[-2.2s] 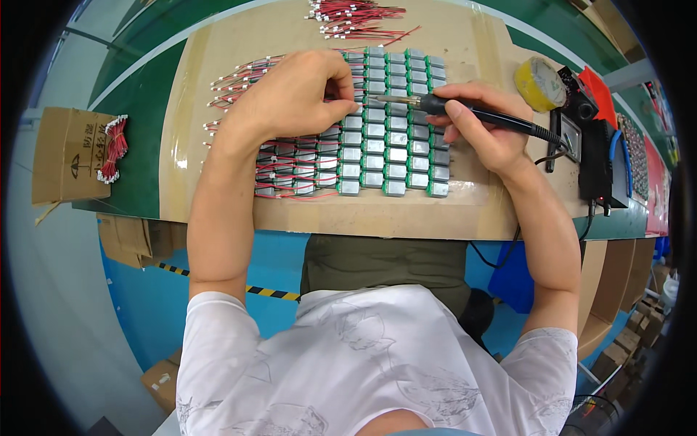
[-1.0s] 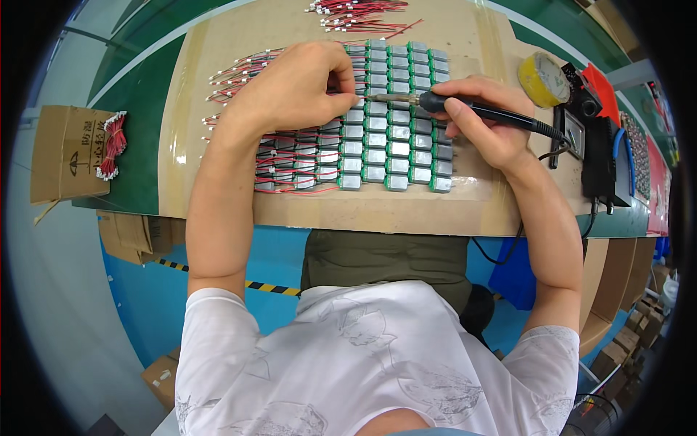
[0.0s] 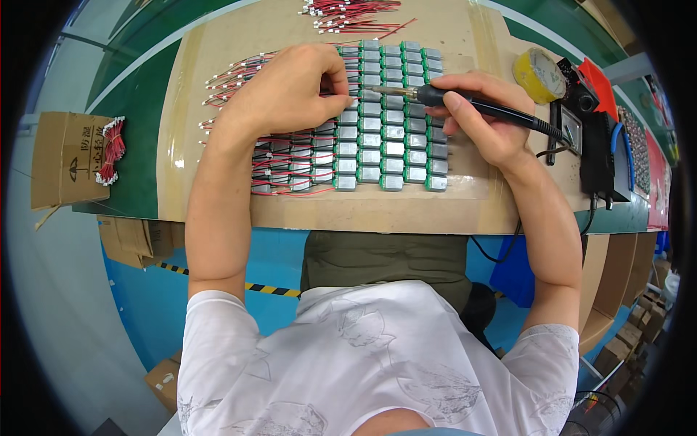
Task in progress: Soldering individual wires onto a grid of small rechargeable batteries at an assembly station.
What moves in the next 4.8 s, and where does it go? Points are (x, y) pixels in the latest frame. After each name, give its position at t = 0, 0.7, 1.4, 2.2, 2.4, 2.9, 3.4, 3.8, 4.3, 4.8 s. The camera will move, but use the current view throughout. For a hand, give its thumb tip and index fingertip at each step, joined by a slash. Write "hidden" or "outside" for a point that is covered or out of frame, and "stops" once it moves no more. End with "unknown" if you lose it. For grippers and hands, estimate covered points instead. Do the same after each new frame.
black soldering iron: (460, 100) (464, 100) (460, 77) (478, 59) (477, 62) (487, 59) (498, 62) (437, 83) (432, 87) (441, 90)
red and black wire with white plug: hidden hidden hidden hidden hidden hidden (389, 25) (376, 100) (376, 105) (387, 101)
red and black wire with white plug: hidden hidden hidden hidden hidden hidden (376, 25) (369, 93) (372, 100) (382, 95)
left hand: (340, 100)/(332, 91) (341, 101)/(332, 93) (320, 81)/(314, 76) (364, 32)/(349, 27) (367, 33)/(351, 28) (354, 36)/(350, 20) (337, 17)/(334, 3) (345, 113)/(340, 92) (354, 118)/(341, 104) (363, 121)/(356, 106)
right hand: (447, 99)/(434, 84) (445, 99)/(435, 83) (435, 64)/(423, 37) (463, 48)/(460, 30) (458, 48)/(459, 29) (470, 46)/(468, 28) (479, 48)/(476, 31) (397, 111)/(398, 59) (393, 113)/(389, 66) (404, 111)/(398, 69)

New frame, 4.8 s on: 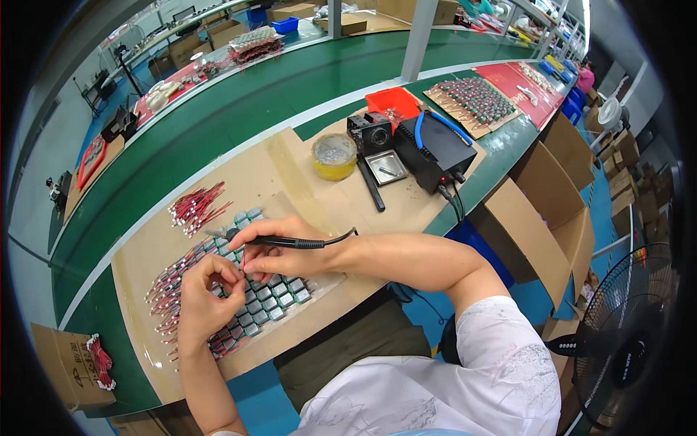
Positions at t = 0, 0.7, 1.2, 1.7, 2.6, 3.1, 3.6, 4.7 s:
black soldering iron: (264, 240) (263, 235) (263, 235) (268, 229) (270, 210) (266, 254) (265, 250) (299, 231)
red and black wire with white plug: (242, 268) (239, 267) (241, 264) (251, 259) (207, 258) (172, 246) (154, 237) (221, 276)
red and black wire with white plug: (243, 262) (238, 260) (241, 257) (260, 250) (255, 279) (254, 280) (254, 277) (237, 247)
left hand: (241, 286)/(228, 281) (240, 283)/(224, 275) (242, 286)/(232, 269) (252, 272)/(254, 263) (208, 259)/(208, 255) (173, 246)/(175, 247) (155, 241)/(159, 239) (221, 283)/(214, 282)
right hand: (251, 270)/(232, 246) (250, 266)/(231, 240) (246, 267)/(231, 243) (258, 260)/(239, 232) (266, 223)/(249, 200) (267, 260)/(250, 261) (268, 262)/(246, 260) (287, 230)/(277, 228)

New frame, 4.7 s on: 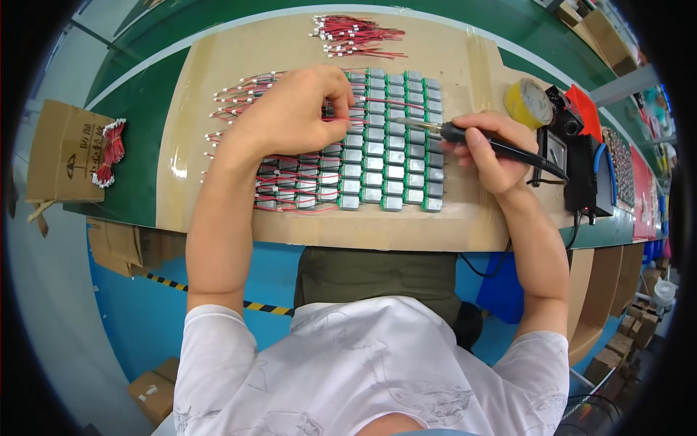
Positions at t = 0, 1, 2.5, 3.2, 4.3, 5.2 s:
black soldering iron: (479, 141) (453, 145) (454, 145) hidden (456, 144) (453, 145)
right hand: (467, 129)/(456, 119) (447, 141)/(433, 128) (450, 141)/(436, 127) unknown

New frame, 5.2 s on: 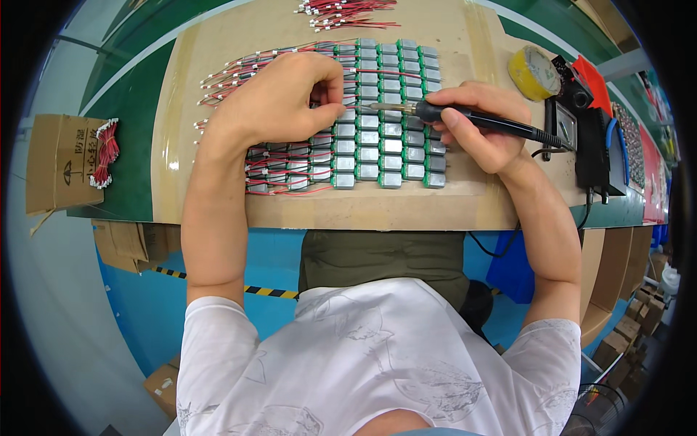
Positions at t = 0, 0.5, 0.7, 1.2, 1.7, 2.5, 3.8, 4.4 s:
black soldering iron: (455, 116) (454, 118) (454, 118) (453, 118) (458, 114) (460, 79) (437, 93) (449, 82)
red and black wire with white plug: (388, 72) (388, 72) (388, 72) (388, 72) (388, 72) (385, 72) (381, 101) (387, 96)
left hand: (336, 111)/(327, 100) (334, 112)/(326, 102) (334, 113)/(325, 102) (335, 113)/(327, 102) (333, 114)/(325, 102) (333, 112)/(325, 102) (367, 112)/(372, 90) (371, 108)/(380, 97)
right hand: (446, 113)/(432, 99) (445, 118)/(431, 102) (442, 118)/(431, 102) (443, 119)/(432, 103) (449, 115)/(435, 99) (427, 81)/(424, 54) (410, 105)/(402, 80) (416, 101)/(414, 67)

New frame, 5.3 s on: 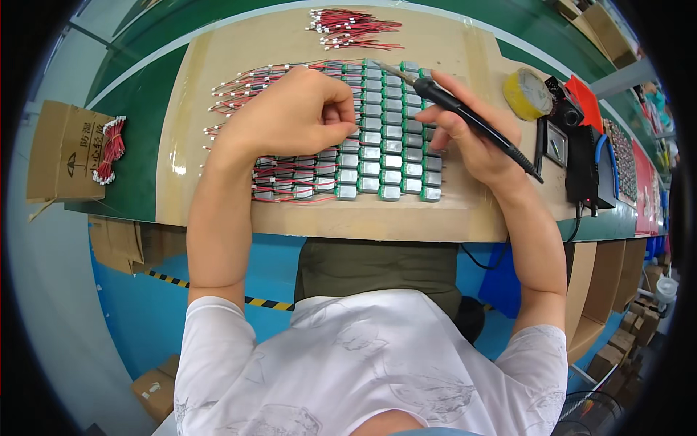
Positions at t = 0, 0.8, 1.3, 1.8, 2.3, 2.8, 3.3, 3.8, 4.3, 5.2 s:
black soldering iron: (455, 107) (453, 138) stops
red and black wire with white plug: (346, 122) (345, 126) (345, 128) (344, 127) (344, 127) (343, 127) (344, 127) (346, 127) (345, 129) (343, 137)
left hand: (348, 129)/(340, 126) (343, 132)/(335, 127) (342, 133)/(335, 128) (342, 132)/(334, 128) (342, 133)/(334, 128) (342, 132)/(335, 127) (340, 133)/(338, 128) (342, 132)/(336, 128) (342, 133)/(336, 128) (345, 146)/(342, 135)
right hand: (442, 114)/(430, 77) (447, 137)/(432, 124) (445, 140)/(431, 126) (445, 139)/(431, 125) (447, 139)/(432, 125) stops

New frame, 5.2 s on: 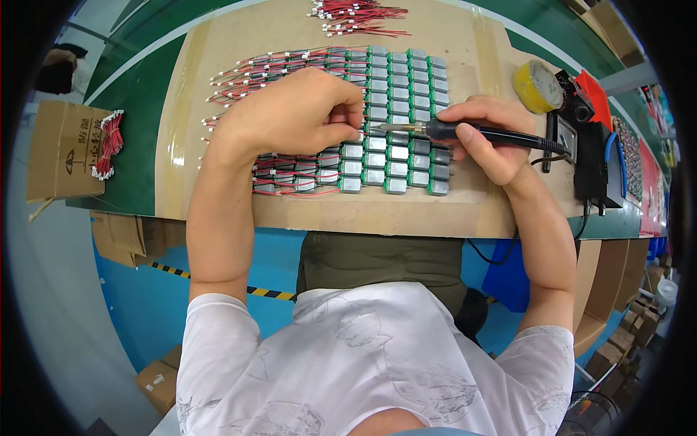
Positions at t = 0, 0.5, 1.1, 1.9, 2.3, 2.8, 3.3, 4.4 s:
black soldering iron: (464, 131) (462, 131) (460, 132) (462, 133) (466, 131) (472, 116) (485, 86) (498, 76)
left hand: (351, 135)/(347, 123) (347, 130)/(340, 121) (348, 129)/(340, 121) (348, 130)/(339, 121) (348, 129)/(340, 121) (349, 129)/(340, 120) (346, 127)/(340, 121) (313, 48)/(310, 36)
right hand: (461, 127)/(444, 116) (459, 128)/(442, 117) (457, 129)/(440, 118) (459, 129)/(441, 118) (461, 127)/(443, 117) (463, 111)/(447, 100) (473, 79)/(461, 60) (484, 82)/(487, 56)

